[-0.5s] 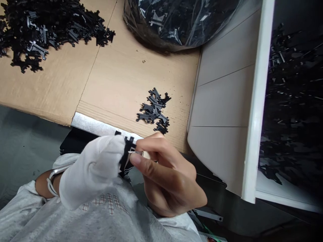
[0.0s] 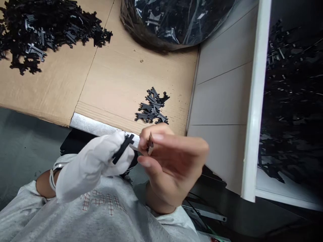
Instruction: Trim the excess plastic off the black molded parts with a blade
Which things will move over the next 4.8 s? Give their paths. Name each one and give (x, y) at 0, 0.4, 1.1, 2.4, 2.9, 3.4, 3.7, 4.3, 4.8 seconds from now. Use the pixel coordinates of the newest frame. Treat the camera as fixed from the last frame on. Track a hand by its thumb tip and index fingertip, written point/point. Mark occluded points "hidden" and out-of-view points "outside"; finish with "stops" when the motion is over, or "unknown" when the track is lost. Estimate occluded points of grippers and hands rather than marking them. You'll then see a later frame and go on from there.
metal utility knife: (150, 145) (146, 136) (150, 139) (142, 156) (130, 157) (164, 153) (179, 160) (172, 151) (167, 146)
black molded plastic part: (124, 149) (125, 147) (134, 137) hidden hidden (131, 122) hidden hidden hidden
right hand: (138, 158)/(152, 138) (135, 142)/(145, 134) (154, 143)/(154, 126) (128, 160)/(135, 138) (121, 160)/(119, 152) (156, 153)/(166, 133) (179, 154)/(183, 140) unknown

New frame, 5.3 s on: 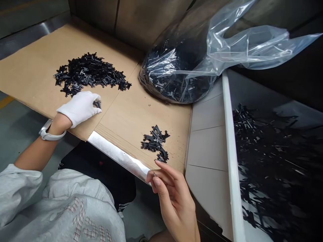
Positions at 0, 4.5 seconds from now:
black molded plastic part: (97, 104) (134, 158)
left hand: (97, 109)/(98, 107) (141, 141)/(132, 171)
right hand: (154, 176)/(152, 163) (137, 161)/(164, 160)

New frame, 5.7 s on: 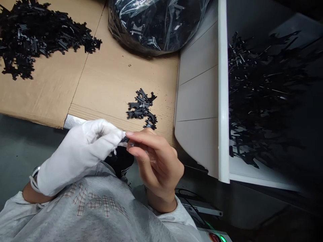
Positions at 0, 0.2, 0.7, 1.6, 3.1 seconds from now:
metal utility knife: (132, 144) (130, 144) (133, 143) (124, 152) (165, 119)
black molded plastic part: (124, 141) (124, 141) (123, 139) (118, 130) hidden
left hand: (118, 134)/(115, 144) (121, 134)/(112, 147) (118, 130)/(113, 142) (119, 122)/(105, 137) (33, 75)/(24, 67)
right hand: (125, 148)/(121, 134) (123, 149)/(120, 136) (127, 147)/(128, 128) (114, 158)/(114, 139) (145, 111)/(150, 107)

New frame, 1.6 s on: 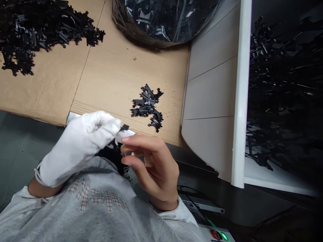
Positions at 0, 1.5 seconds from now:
metal utility knife: (129, 154) (172, 116)
left hand: (123, 120)/(108, 137) (33, 71)/(24, 63)
right hand: (117, 159)/(118, 140) (150, 108)/(156, 104)

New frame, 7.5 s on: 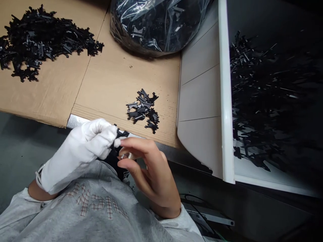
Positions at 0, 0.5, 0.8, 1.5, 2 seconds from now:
metal utility knife: (126, 156) (130, 151) (122, 151) (121, 149) (123, 149)
black molded plastic part: (119, 136) (113, 130) (116, 133) stops
left hand: (119, 130)/(112, 143) (110, 121)/(106, 138) (113, 120)/(110, 140) (113, 123)/(105, 139) (113, 123)/(105, 139)
right hand: (112, 165)/(113, 147) (119, 154)/(120, 142) (109, 155)/(109, 142) (107, 152)/(111, 142) (108, 154)/(112, 146)

